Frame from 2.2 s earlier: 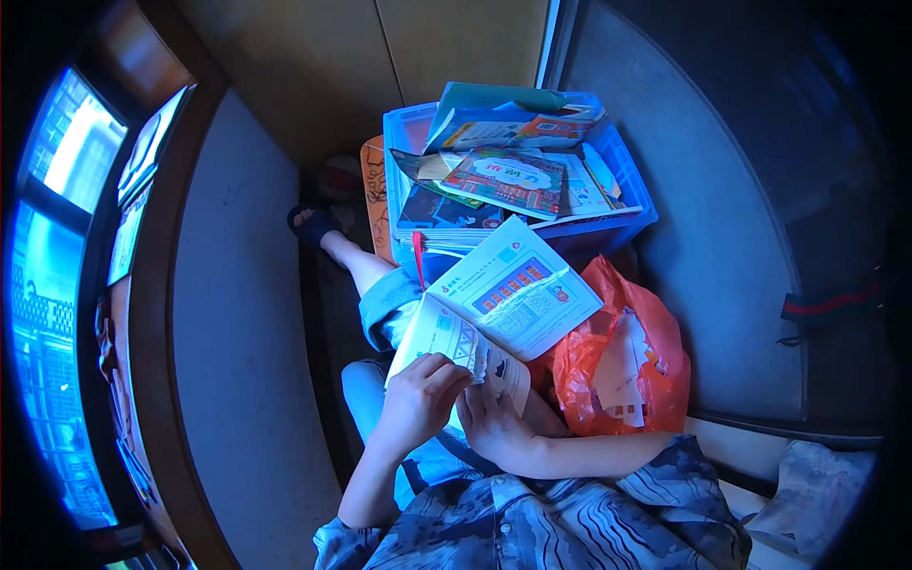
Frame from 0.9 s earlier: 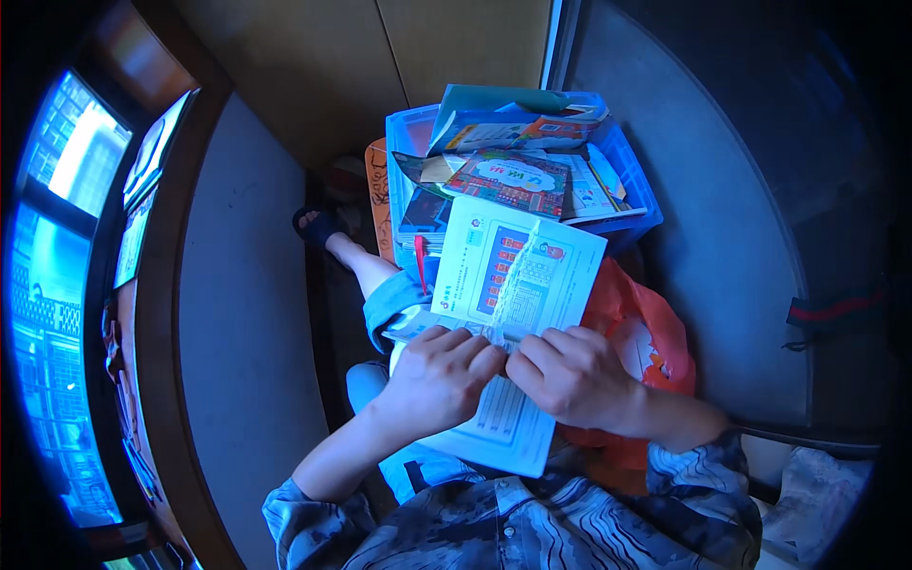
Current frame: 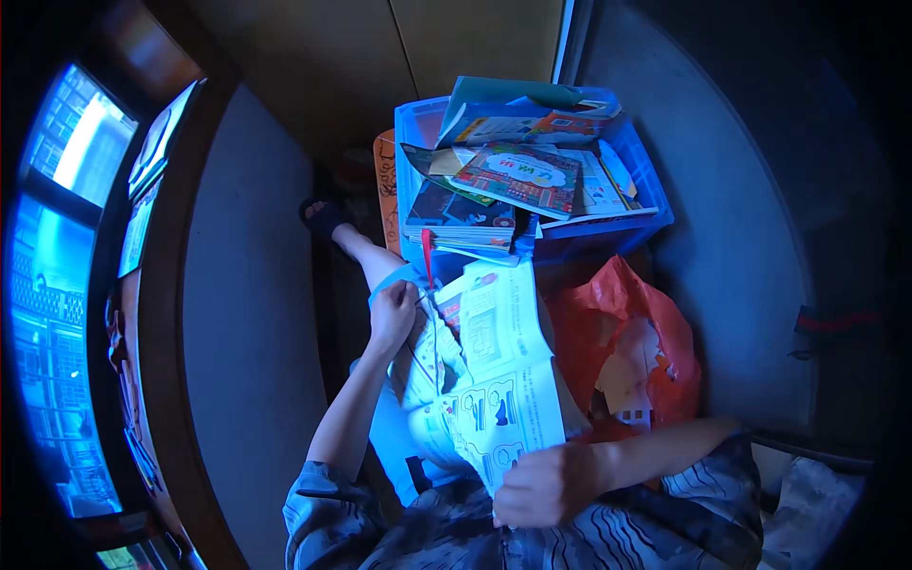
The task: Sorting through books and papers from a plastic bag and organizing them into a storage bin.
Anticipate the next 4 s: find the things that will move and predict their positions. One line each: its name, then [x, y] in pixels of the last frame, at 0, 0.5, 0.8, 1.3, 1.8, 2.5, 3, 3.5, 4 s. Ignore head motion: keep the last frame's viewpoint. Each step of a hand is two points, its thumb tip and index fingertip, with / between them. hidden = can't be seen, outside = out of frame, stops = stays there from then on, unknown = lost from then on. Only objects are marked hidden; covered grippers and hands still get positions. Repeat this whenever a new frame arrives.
activity workbook with blue mosaic cover: [484, 378] [491, 395] [502, 432] [633, 431] [670, 402] [621, 379] stops
activity workbook with colorful houses cover: [520, 178] [520, 178] [520, 178] [520, 178] [520, 178] [520, 178] [518, 179] [544, 291] [479, 361]
red plastic bag: [627, 349] [627, 349] [627, 349] [627, 349] [621, 347] [635, 361] [606, 367] stops
left hand: [412, 284]/[412, 295] [343, 432]/[376, 421] [328, 375]/[344, 349] [567, 417]/[572, 402] [571, 348]/[560, 347] [560, 386]/[551, 319] [478, 445]/[474, 407] [493, 449]/[468, 399] [477, 404]/[484, 386]
right hand: [508, 516]/[520, 503] [525, 384]/[507, 337] [546, 425]/[558, 421] [673, 420]/[671, 425] [699, 417]/[702, 427] [702, 403]/[706, 385] [548, 187]/[562, 186] [637, 340]/[625, 293] [488, 468]/[514, 412]

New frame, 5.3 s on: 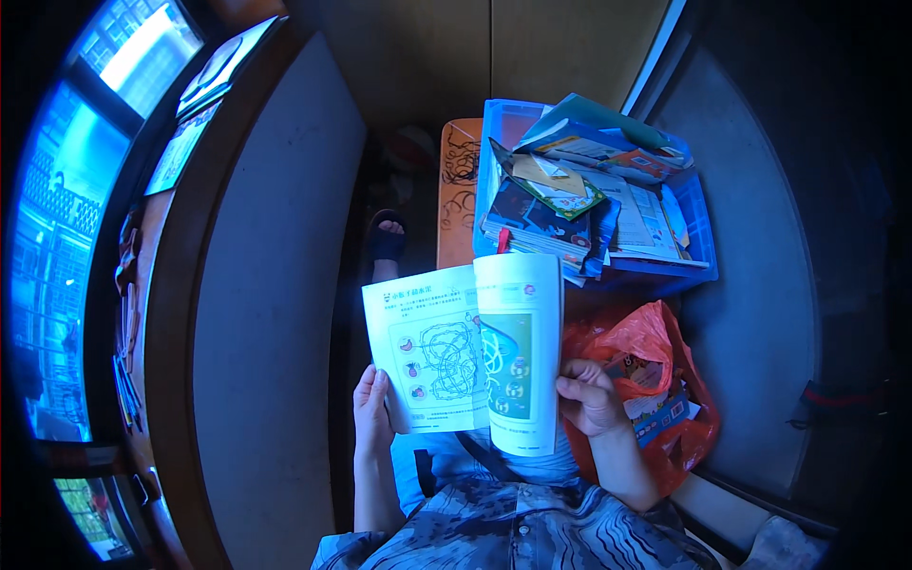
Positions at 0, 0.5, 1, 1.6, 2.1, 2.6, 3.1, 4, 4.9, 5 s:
activity workbook with colorful houses cover: [467, 351] [472, 354] [469, 357] [495, 348] [490, 364] [525, 360] [532, 416] [484, 440] [468, 423] [500, 420]
left hand: [382, 372]/[393, 364] [379, 372]/[390, 360] [378, 372]/[393, 360] [376, 370]/[393, 360] [389, 390]/[402, 391] [494, 412]/[501, 405] [503, 415]/[516, 402] [447, 346]/[446, 359] [417, 456]/[426, 450] [451, 465]/[461, 457]
right hand: [564, 381]/[551, 376] [578, 372]/[570, 380] [559, 387]/[542, 386] [633, 357]/[623, 361] [605, 359]/[595, 364] [584, 371]/[586, 358] [545, 413]/[546, 405] [525, 539]/[533, 529] [486, 426]/[472, 412] [491, 459]/[491, 448]

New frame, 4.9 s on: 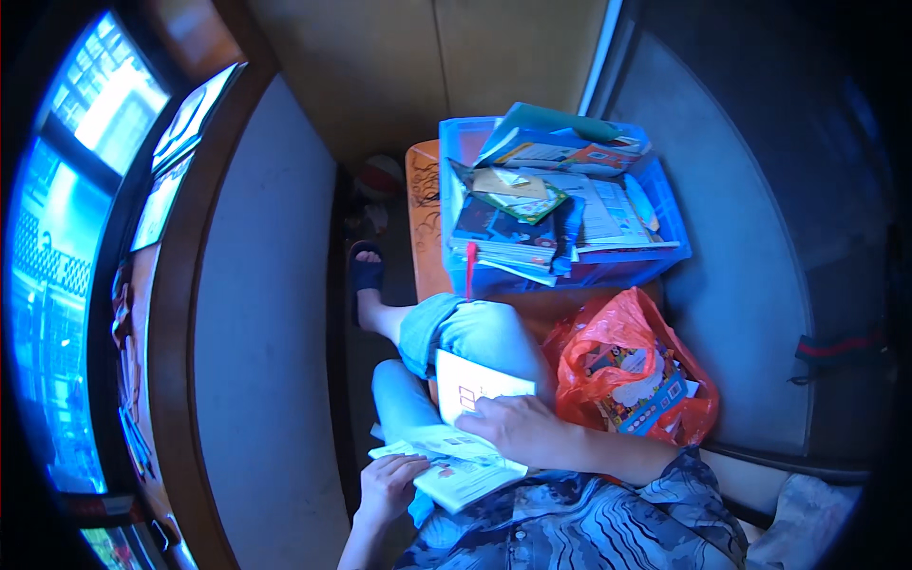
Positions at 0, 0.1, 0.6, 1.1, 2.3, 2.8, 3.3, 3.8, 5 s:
activity workbook with colorful houses cover: [463, 432] [492, 424] [553, 421] [548, 415] [499, 451] [523, 424] [662, 437] [622, 388] [633, 385]
red plastic bag: [630, 378] [630, 378] [630, 378] [630, 378] [630, 378] [630, 378] [638, 393] [644, 392] [602, 346]
pale yellow polygon paper: [510, 184] [510, 184] [510, 184] [510, 184] [510, 184] [510, 184] [510, 184] [510, 184] [528, 164]
left hand: [421, 471]/[428, 464] [453, 475]/[462, 465] [544, 474]/[550, 444] [539, 449]/[542, 437] [406, 392]/[420, 390] [451, 461]/[455, 430] [600, 372]/[606, 351] [579, 359]/[578, 347] [540, 404]/[548, 385]
right hand: [480, 433]/[465, 421] [489, 463]/[489, 453] [567, 467]/[562, 438] [566, 450]/[567, 435] [598, 438]/[598, 406] [581, 448]/[592, 410] [677, 475]/[688, 465] [632, 409]/[641, 396] [549, 170]/[546, 157]

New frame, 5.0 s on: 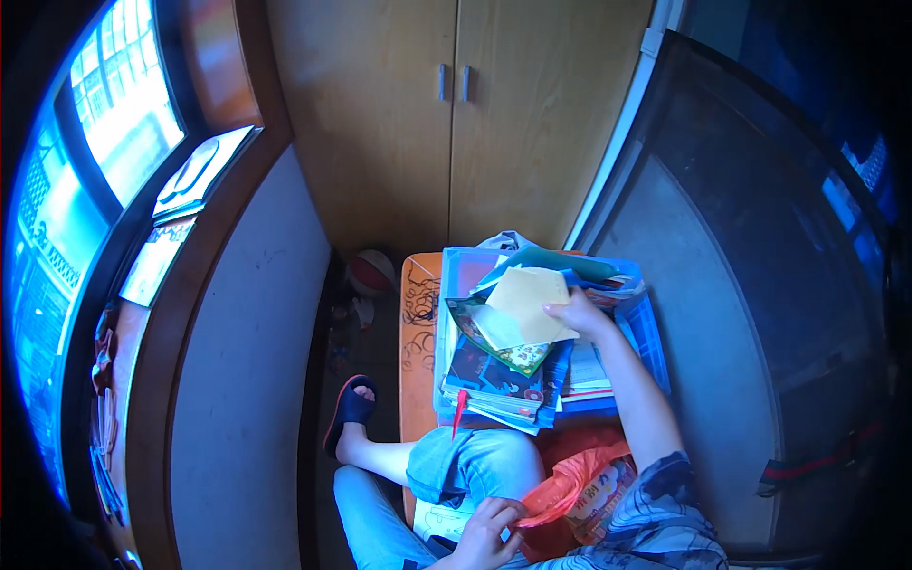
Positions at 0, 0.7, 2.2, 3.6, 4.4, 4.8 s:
red plastic bag: [577, 492] [590, 509] [603, 515] [593, 504] [596, 513] [584, 499]
pale yellow polygon paper: [524, 306] outside outside outside hidden hidden
white illustrated booklet: hidden hidden hidden [654, 351] [615, 552] hidden
left hand: [514, 531]/[523, 517] [556, 554]/[552, 547] outside outside/[538, 555] outside outside/[534, 560]
right hand: [543, 309]/[541, 293] [613, 462]/[617, 447] [583, 548]/[606, 515] [735, 321]/[723, 307] [586, 527]/[592, 524] outside

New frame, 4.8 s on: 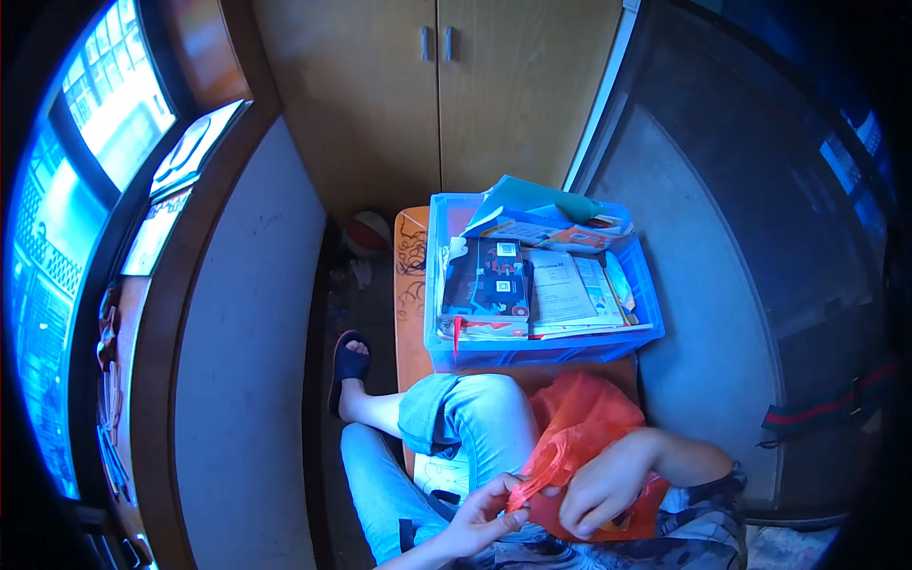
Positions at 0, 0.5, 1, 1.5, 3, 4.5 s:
red plastic bag: [584, 449] [575, 445] [584, 442] [585, 422] stops
green paper sheet: [539, 198] [523, 198] [522, 202] [453, 391] [475, 469] [603, 482]
pale blue paper sheet: hidden hidden hidden [453, 381] [687, 391] [614, 468]
left hand: [527, 518]/[529, 502] [525, 533]/[523, 523] [545, 529]/[547, 511] [375, 446]/[425, 403] [439, 509]/[426, 475] [464, 495]/[475, 457]
right hand: [586, 526]/[588, 524] [574, 204]/[575, 186] [566, 203]/[565, 184] [562, 440]/[532, 428] [725, 426]/[718, 404] [666, 445]/[660, 412]

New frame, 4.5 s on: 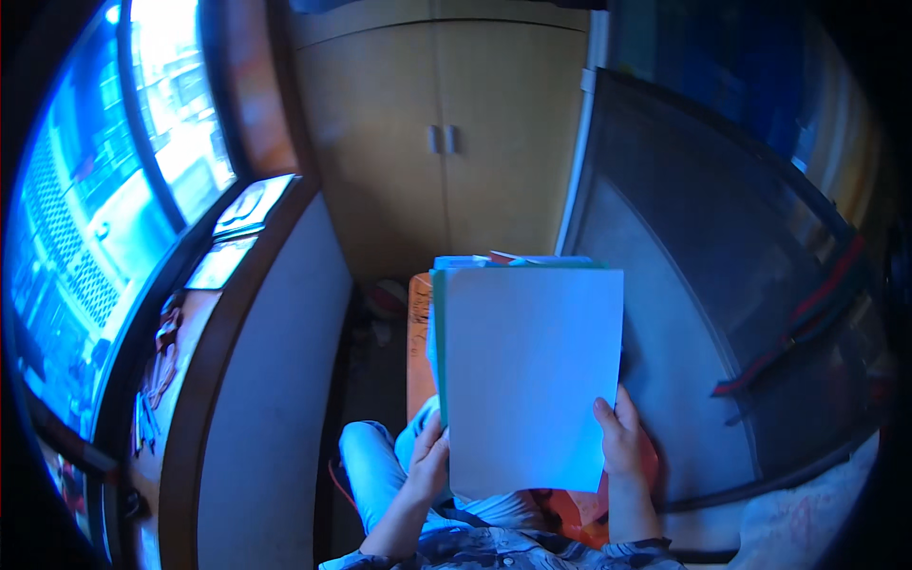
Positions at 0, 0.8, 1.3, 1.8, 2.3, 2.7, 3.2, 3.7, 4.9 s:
green paper sheet: [520, 378] [325, 363] [327, 263] [303, 193] [263, 204] [259, 208] hidden hidden hidden
pale blue paper sheet: [533, 379] [327, 356] [329, 256] [308, 189] [266, 201] [262, 204] stops
teal and white Chinese writing workbook: hidden hidden hidden hidden hidden hidden [518, 274] [509, 273] [476, 392]
left hand: [446, 430]/[455, 407] [303, 408]/[277, 385] [247, 279]/[238, 263] [256, 219]/[239, 205] [228, 218]/[218, 206] [242, 216]/[234, 209] [351, 248]/[360, 227] [394, 384]/[396, 362] [436, 421]/[435, 415]
right hand: [600, 400]/[595, 380] [408, 394]/[403, 386] [376, 287]/[369, 287] [337, 203]/[332, 203] [277, 202]/[279, 202] [264, 228]/[263, 228] [511, 281]/[512, 281] [518, 272]/[517, 264] [540, 373]/[510, 377]

